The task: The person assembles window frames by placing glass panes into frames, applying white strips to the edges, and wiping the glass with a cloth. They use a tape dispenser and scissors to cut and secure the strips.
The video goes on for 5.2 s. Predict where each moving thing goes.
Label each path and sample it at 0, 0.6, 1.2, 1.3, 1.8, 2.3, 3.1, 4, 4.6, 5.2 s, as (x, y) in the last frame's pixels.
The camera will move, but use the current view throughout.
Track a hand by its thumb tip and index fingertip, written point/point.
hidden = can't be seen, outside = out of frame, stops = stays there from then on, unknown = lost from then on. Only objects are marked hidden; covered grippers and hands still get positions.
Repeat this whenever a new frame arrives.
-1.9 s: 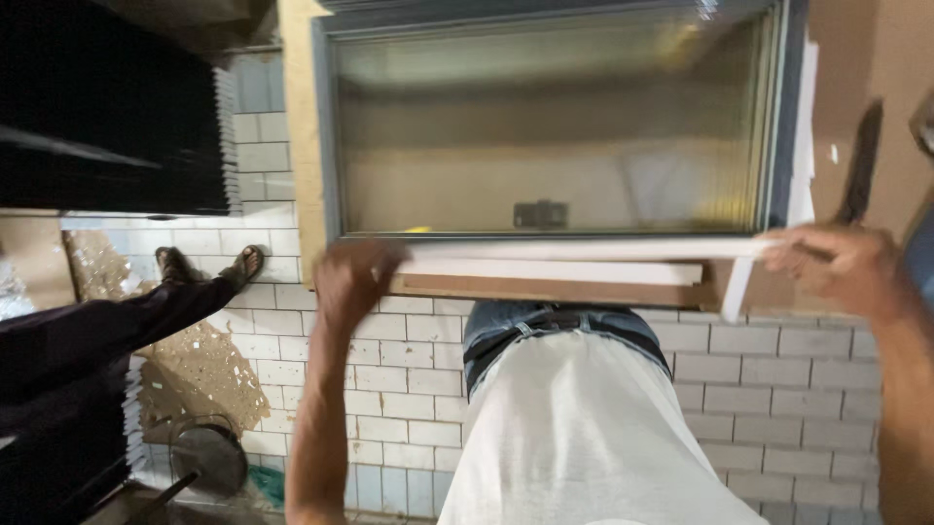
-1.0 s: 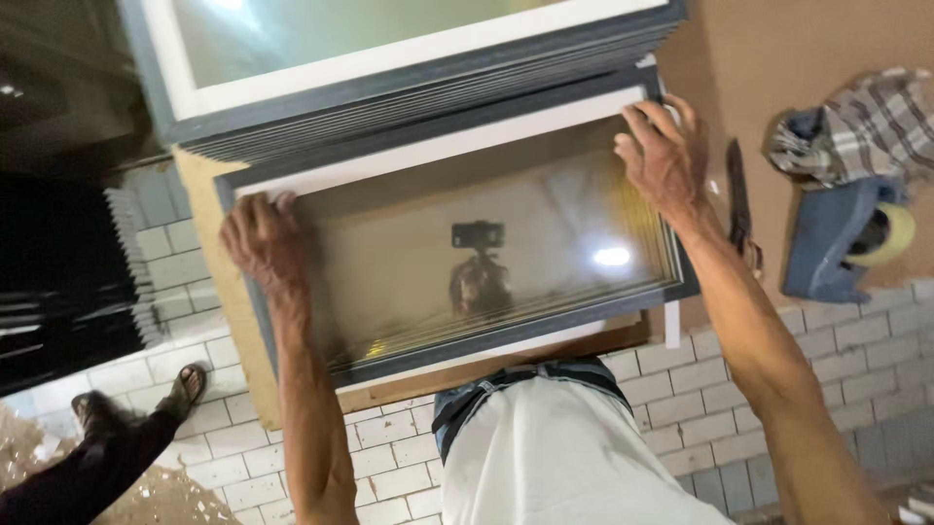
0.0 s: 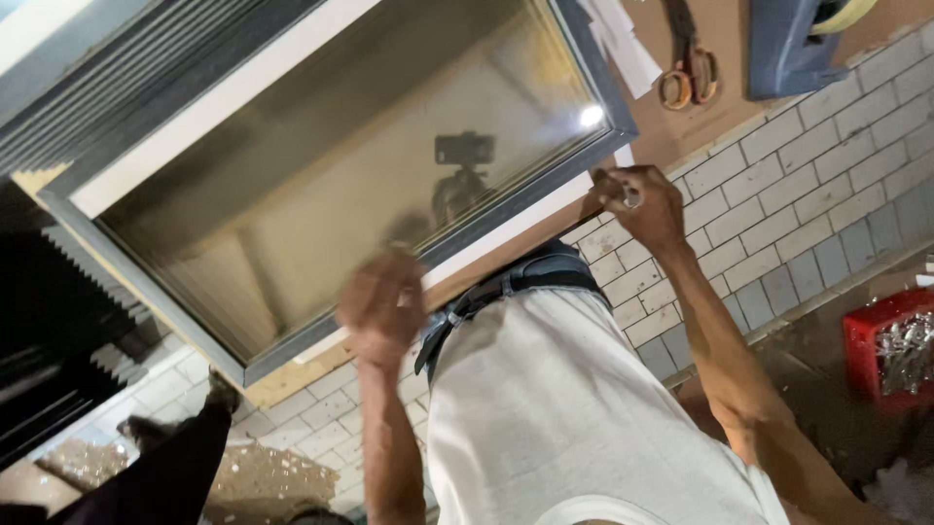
long white strip: (467, 258) (450, 268) (468, 276) (456, 274) (441, 307) (436, 213) (408, 243) stops
short white strip: (625, 156) (625, 156) (625, 156) (625, 156) (625, 156) (625, 156) (625, 156) (618, 116) (545, 10) (527, 29)
left hand: (405, 269)/(407, 264) (496, 297)/(491, 278) (452, 302)/(438, 278) (424, 307)/(414, 289) (412, 338)/(412, 333) (290, 311)/(273, 295) (304, 329)/(269, 325) (467, 223)/(463, 208) (551, 104)/(537, 101) (522, 70)/(491, 13)
right hand: (604, 198)/(614, 173) (598, 192)/(597, 187) (621, 168)/(615, 157) (620, 167)/(613, 153) (612, 136)/(607, 151) (662, 60)/(655, 67) (604, 108)/(627, 63) (627, 187)/(625, 194) (574, 157)/(580, 138) (541, 176)/(556, 132)

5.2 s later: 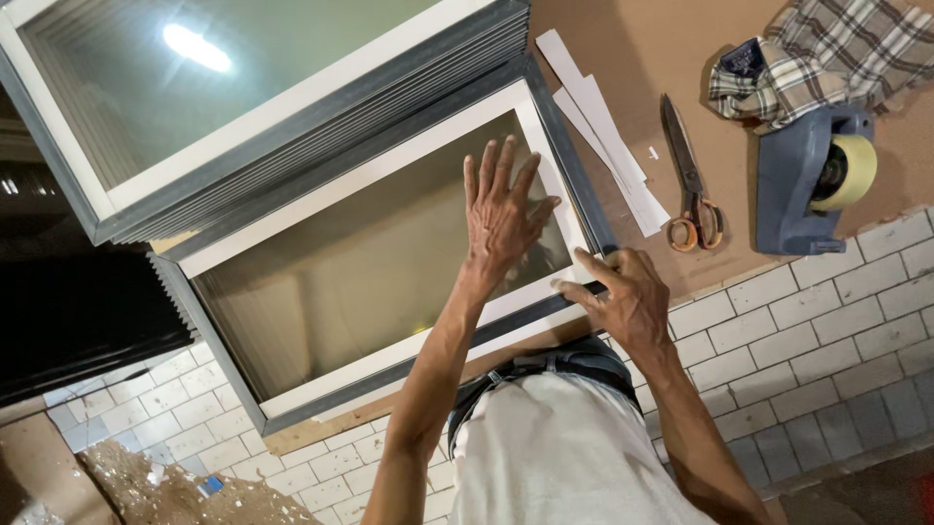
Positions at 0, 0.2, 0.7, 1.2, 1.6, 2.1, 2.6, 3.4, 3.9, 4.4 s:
left hand: (558, 199)/(535, 154) (563, 197)/(536, 146) (545, 206)/(507, 119) (558, 226)/(516, 113) (557, 223)/(512, 117) (559, 223)/(514, 118) (567, 219)/(525, 108) (578, 178)/(553, 114) (571, 159)/(528, 104) (579, 159)/(522, 103)
right hand: (564, 291)/(583, 255) (609, 287)/(625, 256) (861, 260)/(851, 253) (817, 238)/(817, 235) (824, 258)/(822, 255) (811, 267)/(807, 266) (761, 267)/(763, 255) (659, 131)/(643, 105) (599, 108)/(560, 88) (575, 96)/(535, 85)

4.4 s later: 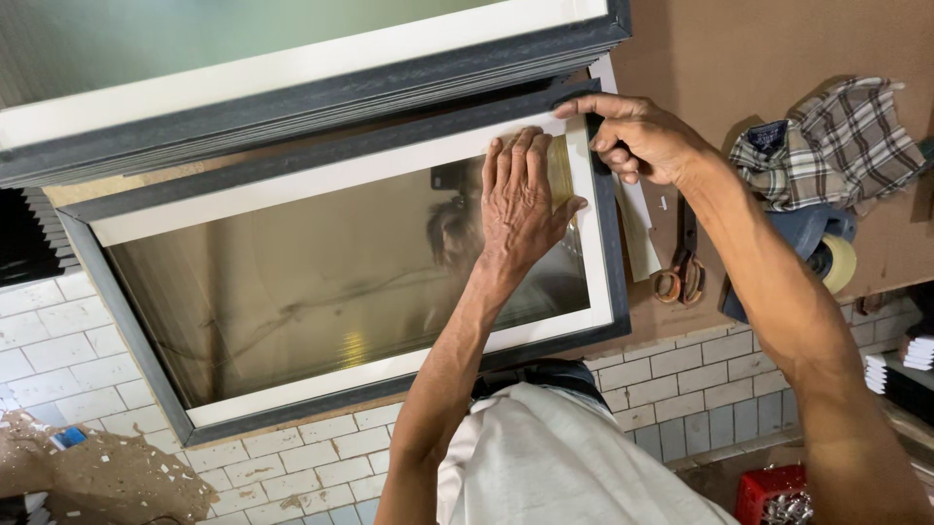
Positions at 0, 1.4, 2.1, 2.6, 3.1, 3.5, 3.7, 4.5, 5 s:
left hand: (585, 204)/(545, 135) (576, 204)/(557, 108) (571, 200)/(560, 85) (567, 187)/(539, 74) (557, 201)/(562, 125) (562, 314)/(572, 286) (574, 355)/(582, 326) (649, 425)/(665, 407) (659, 439)/(680, 423)
right hand: (599, 143)/(558, 115) (657, 151)/(656, 124) (599, 108)/(604, 81) (753, 245)/(763, 227) (779, 303)/(767, 292) (750, 300)/(755, 292) (741, 311)/(742, 309) (724, 342)/(719, 333) (720, 359)/(713, 354)

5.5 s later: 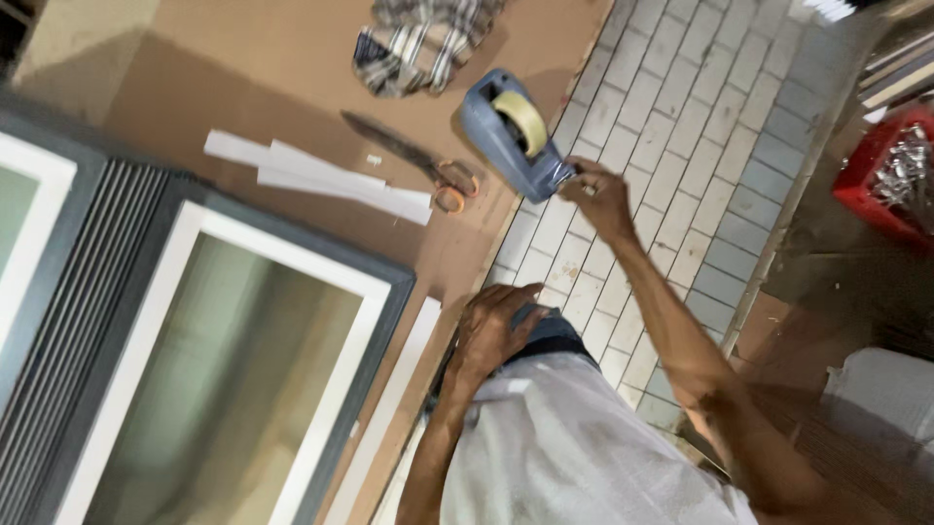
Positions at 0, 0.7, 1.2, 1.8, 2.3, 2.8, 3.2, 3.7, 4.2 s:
left hand: (542, 311)/(537, 286) (523, 289)/(523, 269) (510, 255)/(500, 235) (417, 282)/(409, 272) (447, 232)/(433, 219) (574, 59)/(566, 49) (494, 66)/(448, 42) (334, 250)/(316, 236) (349, 298)/(339, 274)
right hand: (562, 187)/(561, 187) (526, 138)/(528, 134) (534, 159)/(523, 153) (439, 235)/(410, 242) (484, 227)/(443, 193) (565, 76)/(549, 80) outside outside (440, 260)/(417, 253)

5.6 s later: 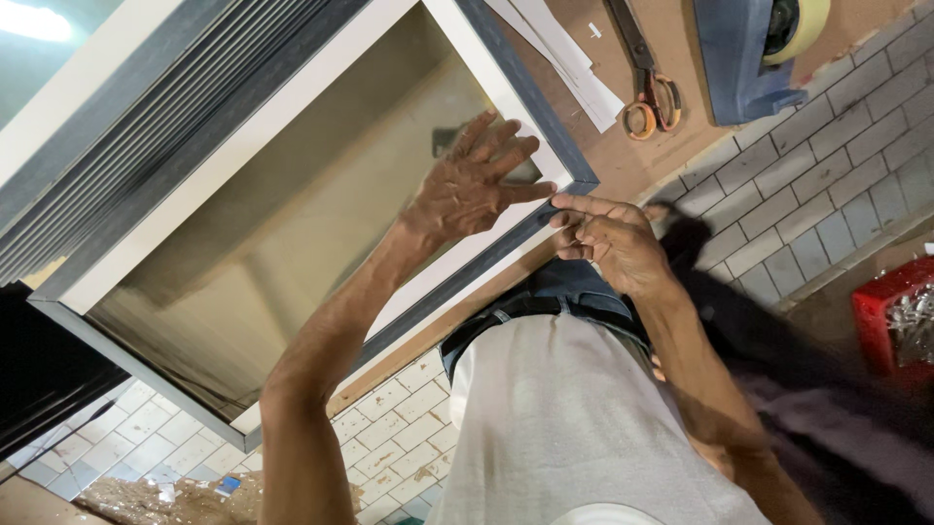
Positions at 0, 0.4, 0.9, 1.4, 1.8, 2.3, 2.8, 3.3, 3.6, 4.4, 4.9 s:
left hand: (507, 198)/(551, 189) (538, 192)/(550, 182) (550, 181)/(550, 164) (572, 187)/(548, 133) (547, 216)/(542, 211) (516, 238)/(514, 234) (553, 241)/(555, 239) (536, 206)/(519, 184) (365, 297)/(336, 276) (133, 407)/(95, 412) (98, 380)/(73, 385)
right hand: (586, 233)/(557, 202) (660, 266)/(641, 236) (716, 252)/(707, 243) (778, 67)/(773, 61) (764, 73)/(762, 62) (757, 92)/(750, 93) (747, 107)/(750, 95) (664, 15)/outside (441, 123)/(382, 70) (244, 370)/(158, 363) (198, 300)/(140, 278)

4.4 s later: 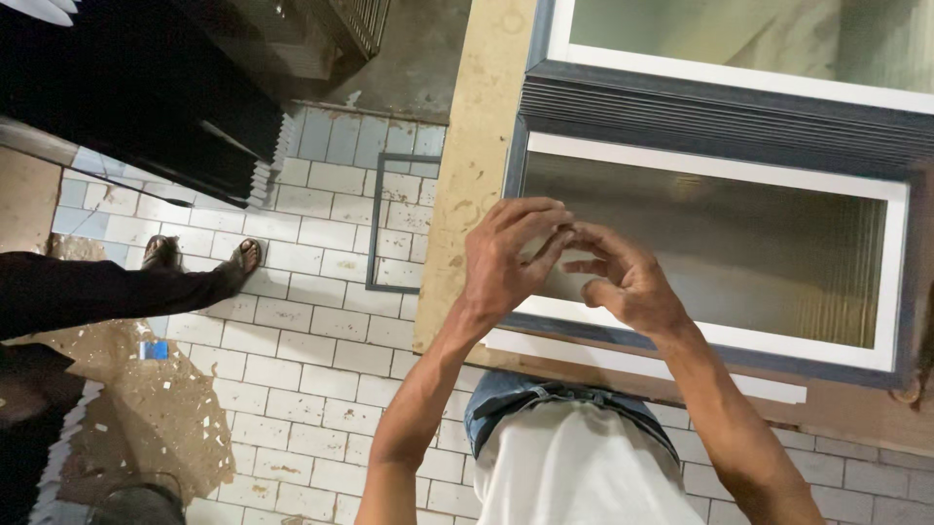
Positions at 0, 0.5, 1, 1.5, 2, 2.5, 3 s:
short white strip: (916, 307) (916, 307) (916, 307) (916, 307) (916, 307) (899, 281) (912, 277)
left hand: (562, 235)/(562, 215) (505, 201)/(501, 189) (519, 158)/(516, 144) (572, 313)/(573, 304) (732, 375)/(748, 348) (818, 416)/(827, 382) (794, 400)/(799, 363)
right hand: (588, 286)/(567, 229) (563, 223)/(569, 181) (509, 223)/(524, 174) (932, 403)/outside (850, 384)/(866, 373) (833, 321)/(844, 318) (844, 328)/(863, 326)

